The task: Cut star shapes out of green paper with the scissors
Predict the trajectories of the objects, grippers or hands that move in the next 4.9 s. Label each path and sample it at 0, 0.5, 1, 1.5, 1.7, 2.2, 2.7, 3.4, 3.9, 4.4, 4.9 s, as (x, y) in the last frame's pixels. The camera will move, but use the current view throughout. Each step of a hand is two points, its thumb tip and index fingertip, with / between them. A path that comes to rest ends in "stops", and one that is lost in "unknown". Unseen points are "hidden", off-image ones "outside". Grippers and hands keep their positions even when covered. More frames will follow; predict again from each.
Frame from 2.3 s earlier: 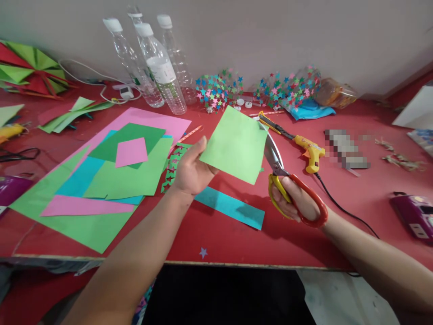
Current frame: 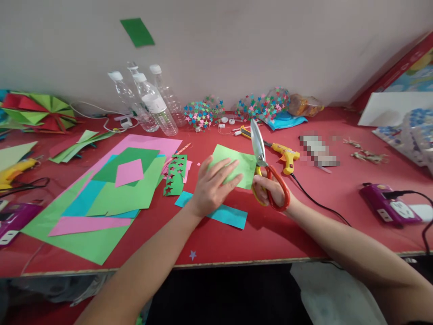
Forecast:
light green paper sheet with drawn stars: (235, 166) (238, 163) (194, 158) (183, 157) (183, 157) (183, 155) (188, 156) (188, 153) (189, 153) stops
scissors with red and yellow handles: (262, 164) (275, 163) (248, 185) (243, 187) stops
left hand: (227, 180)/(243, 176) (240, 185)/(240, 191) (212, 164)/(214, 173) (203, 160)/(209, 175) (203, 160)/(210, 172) (202, 159)/(208, 171) (205, 162)/(208, 175) (204, 165)/(206, 177) (206, 164)/(209, 172) (205, 164)/(210, 172) (208, 166)/(212, 176)
right hand: (252, 177)/(261, 191) (255, 177)/(266, 192) (244, 199)/(257, 206) (243, 196)/(250, 211) (244, 196)/(250, 211) (243, 198)/(249, 212) (244, 198)/(248, 212) (241, 202)/(248, 214) (242, 200)/(250, 214) (240, 198)/(252, 212) (238, 197)/(251, 212)

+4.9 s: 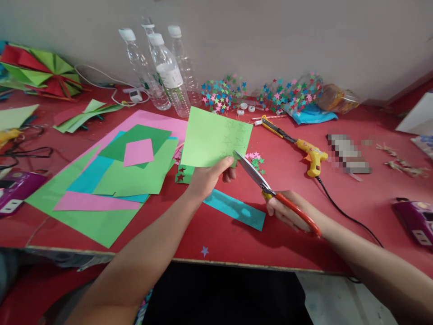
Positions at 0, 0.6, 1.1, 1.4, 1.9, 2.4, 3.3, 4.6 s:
light green paper sheet with drawn stars: (215, 139) (215, 140) (211, 153) (212, 155) (211, 155) (211, 148) (219, 122) (232, 124)
left hand: (232, 157)/(234, 169) (233, 157)/(235, 167) (239, 157)/(241, 176) (240, 159)/(245, 177) (240, 158)/(245, 176) (237, 156)/(243, 172) (231, 153)/(230, 164) (235, 155)/(232, 165)
right hand: (264, 199)/(273, 215) (264, 199)/(274, 214) (266, 200)/(268, 219) (263, 199)/(265, 219) (260, 200)/(269, 218) (262, 199)/(274, 215) stops

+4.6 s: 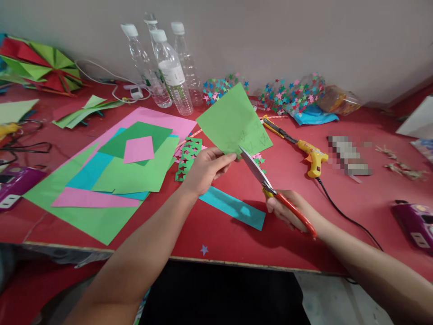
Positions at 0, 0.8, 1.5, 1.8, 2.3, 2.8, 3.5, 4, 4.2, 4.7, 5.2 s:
light green paper sheet with drawn stars: (234, 123) (247, 132) (248, 133) (248, 133) (244, 128) (228, 124) (229, 124) (244, 123) (252, 127) (258, 138) (257, 150)
left hand: (236, 154)/(233, 164) (230, 154)/(227, 162) (230, 154)/(222, 164) (229, 154)/(221, 164) (231, 153)/(228, 161) (238, 154)/(238, 165) (237, 156)/(237, 166) (231, 152)/(228, 162) stops
right hand: (262, 201)/(275, 212) (266, 203)/(272, 218) (263, 202)/(275, 216) (263, 204)/(276, 216) (264, 201)/(273, 215) (266, 201)/(266, 218) (261, 202)/(273, 216) (262, 201)/(274, 215) (262, 200)/(273, 215) (259, 204)/(274, 213) (262, 206)/(282, 213)

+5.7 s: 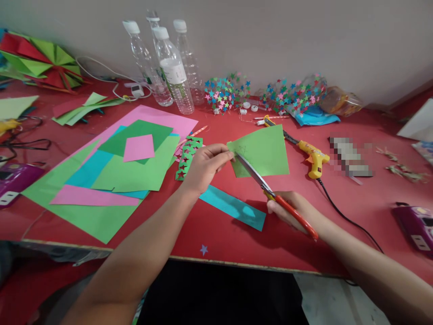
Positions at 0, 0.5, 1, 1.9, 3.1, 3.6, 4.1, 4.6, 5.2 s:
light green paper sheet with drawn stars: (261, 153) (261, 153) (260, 157) (262, 158) (259, 132) (259, 132) (260, 136) (262, 152) (258, 161)
left hand: (232, 153)/(232, 162) (232, 154)/(230, 163) (232, 151)/(230, 160) (234, 153)/(233, 162) (236, 157)/(236, 163) (235, 158)/(235, 163) (235, 159)/(233, 165) (234, 154)/(231, 161) (233, 149)/(232, 153)
right hand: (264, 207)/(284, 215) (263, 208)/(282, 216) (262, 204)/(278, 215) (262, 203)/(278, 215) (263, 204)/(271, 216) (263, 203)/(275, 215) stops

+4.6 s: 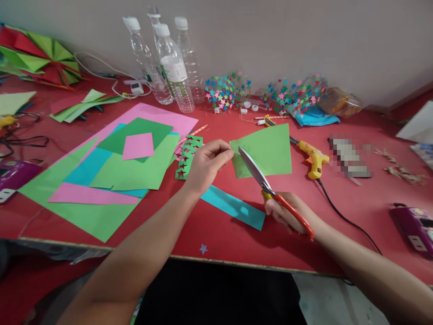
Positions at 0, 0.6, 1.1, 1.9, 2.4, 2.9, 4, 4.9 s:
light green paper sheet with drawn stars: (263, 152) (259, 160) (254, 169) (253, 168) (246, 166) (246, 166) (245, 166) (242, 163)
left hand: (235, 153)/(231, 160) (234, 149)/(232, 152) (233, 154)/(233, 158) (235, 153)/(233, 158) (235, 154)/(236, 161) (235, 154)/(236, 160) (235, 154)/(233, 159) (226, 149)/(226, 151)
right hand: (261, 202)/(273, 215) (261, 205)/(275, 214) (264, 207)/(276, 216) (265, 206)/(277, 216) (264, 205)/(277, 215) (264, 204)/(278, 215) (266, 201)/(275, 216) (269, 196)/(274, 213)

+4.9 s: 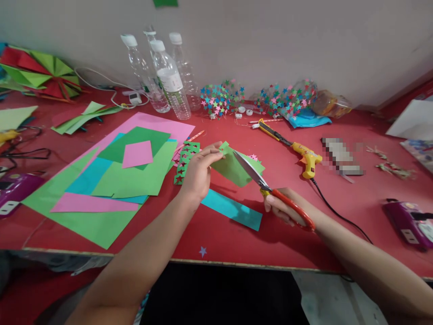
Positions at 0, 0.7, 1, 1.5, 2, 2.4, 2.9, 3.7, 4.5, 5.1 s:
light green paper sheet with drawn stars: (237, 166) (244, 166) (247, 168) (249, 169) (250, 171) (251, 171) (249, 172) (257, 170) stops
left hand: (221, 153)/(221, 156) (226, 156)/(226, 155) (230, 159)/(232, 160) (231, 160)/(230, 161) (229, 159)/(229, 164) (230, 159)/(230, 167) (231, 160)/(229, 168) (234, 162)/(232, 170) stops
right hand: (263, 196)/(270, 213) (261, 200)/(269, 214) (262, 200)/(270, 215) (261, 205)/(273, 212) (263, 201)/(272, 214) (263, 203)/(269, 217) (262, 200)/(267, 219) (262, 199)/(266, 217) (260, 200)/(269, 218) (258, 203)/(273, 219)

